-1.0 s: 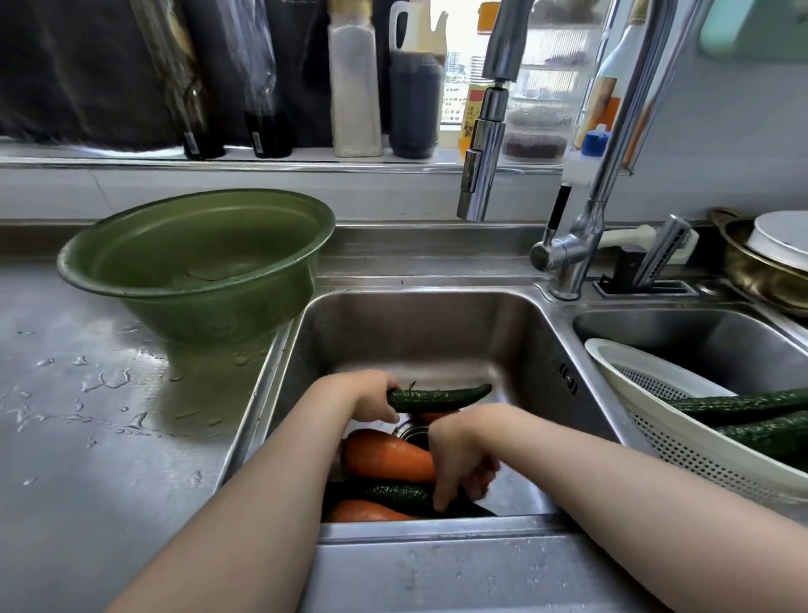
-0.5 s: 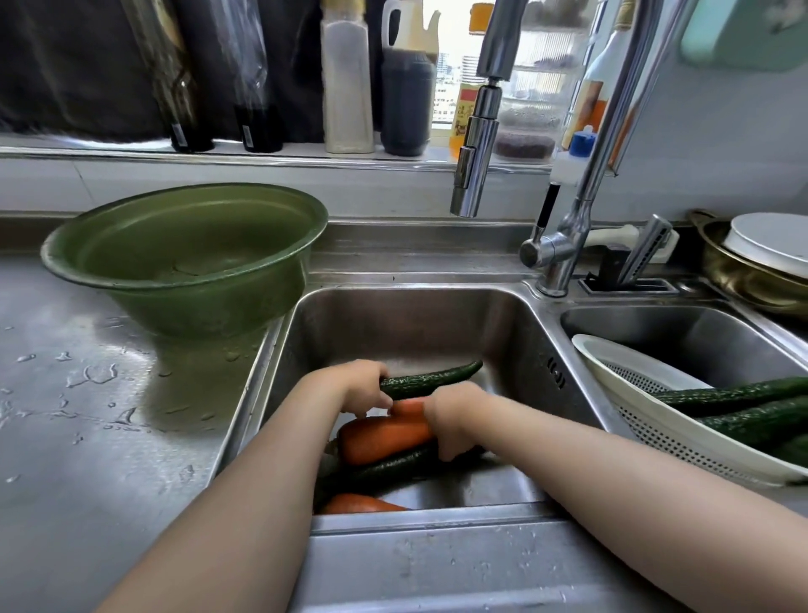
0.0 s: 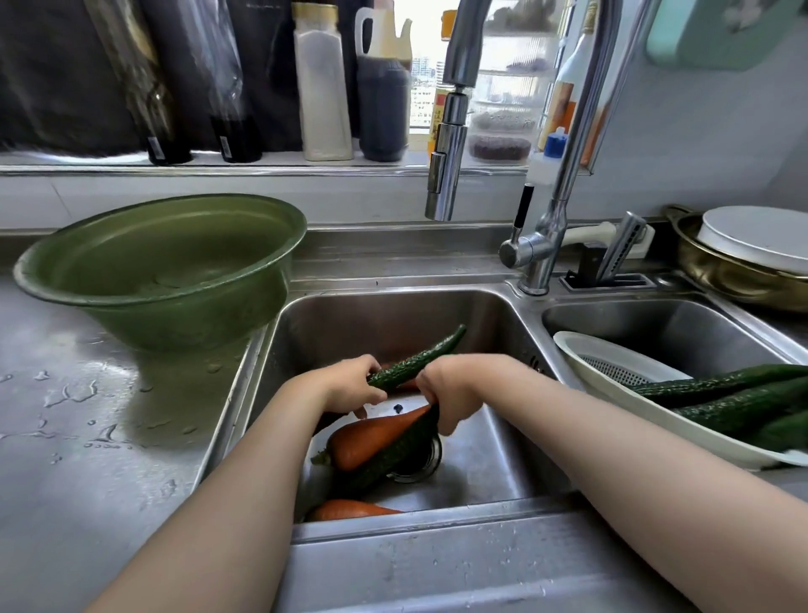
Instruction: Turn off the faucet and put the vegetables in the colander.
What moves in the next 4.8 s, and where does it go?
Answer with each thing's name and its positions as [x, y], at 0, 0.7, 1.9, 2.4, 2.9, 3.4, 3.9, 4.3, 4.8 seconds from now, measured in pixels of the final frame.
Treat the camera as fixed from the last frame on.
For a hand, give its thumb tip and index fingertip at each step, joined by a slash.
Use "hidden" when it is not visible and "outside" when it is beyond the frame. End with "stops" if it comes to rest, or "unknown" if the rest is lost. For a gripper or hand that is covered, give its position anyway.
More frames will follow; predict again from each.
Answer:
slender green cucumber: [407, 368] [607, 279] [645, 356] [688, 339] [698, 356] stops
dark green cucumber: [394, 452] [717, 291] [755, 362] [719, 376] [732, 383] stops
long thick carrot: [376, 437] [376, 437] [376, 437] [376, 437] [376, 437] [376, 437] [383, 455] [419, 387] [593, 305]
left hand: [386, 394]/[381, 373] [570, 323]/[583, 282] [632, 361]/[623, 342] [616, 378]/[609, 364] [609, 364]/[604, 361] [460, 344]/[459, 338] [396, 444]/[392, 417] [422, 408]/[420, 370] [591, 312]/[586, 279]
right hand: [447, 432]/[447, 411] [651, 312]/[631, 260] [662, 383]/[638, 344] [636, 373]/[612, 360] [636, 363]/[617, 363] [479, 322]/[465, 334] [413, 459]/[399, 421] [438, 402]/[449, 385] [622, 317]/[646, 306]

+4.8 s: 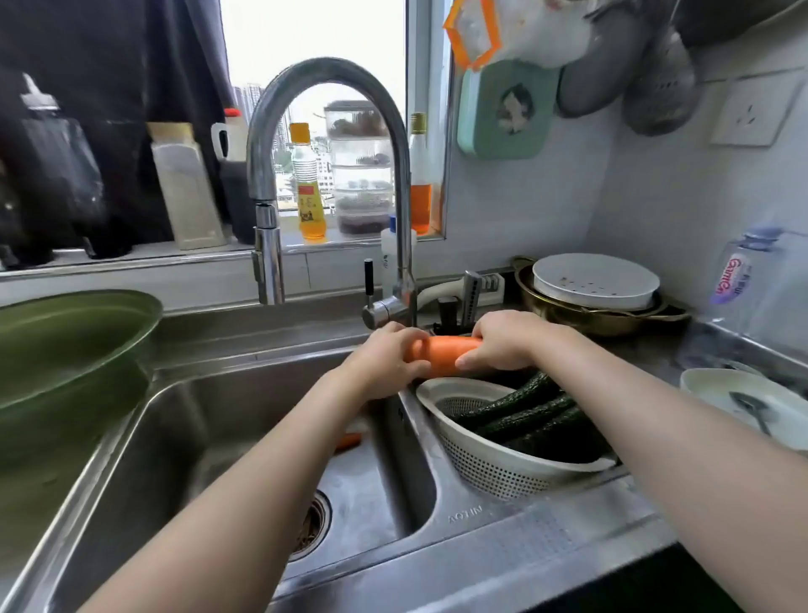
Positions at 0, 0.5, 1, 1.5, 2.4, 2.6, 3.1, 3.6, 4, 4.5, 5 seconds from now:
long thick carrot: [448, 354] [486, 385] [503, 375] [520, 371] stops
small thin carrot: [346, 442] [346, 442] [346, 442] [346, 442] [297, 432] [318, 392] [471, 385] [483, 413] stops
thick tapered carrot: [222, 600] [222, 600] [222, 600] [222, 600] [222, 600] [222, 600] [222, 600] [222, 600] [222, 600] [222, 600] [246, 529]
left hand: [429, 364]/[428, 334] [473, 389]/[472, 359] [467, 395]/[469, 369] [388, 369]/[391, 360] [293, 449]/[298, 415] [321, 409]/[314, 381] [455, 389]/[456, 371] [438, 393]/[435, 388] [288, 503]/[287, 497] [238, 569]/[244, 543] [240, 555]/[263, 503]
right hand: [452, 365]/[477, 352] [504, 382]/[497, 367] [481, 376]/[469, 364] [393, 361]/[389, 357] [308, 446]/[312, 427] [327, 403]/[325, 387] [481, 394]/[473, 369] [452, 390]/[445, 387] [306, 506]/[315, 497] [255, 592]/[285, 556] [292, 542]/[297, 517]

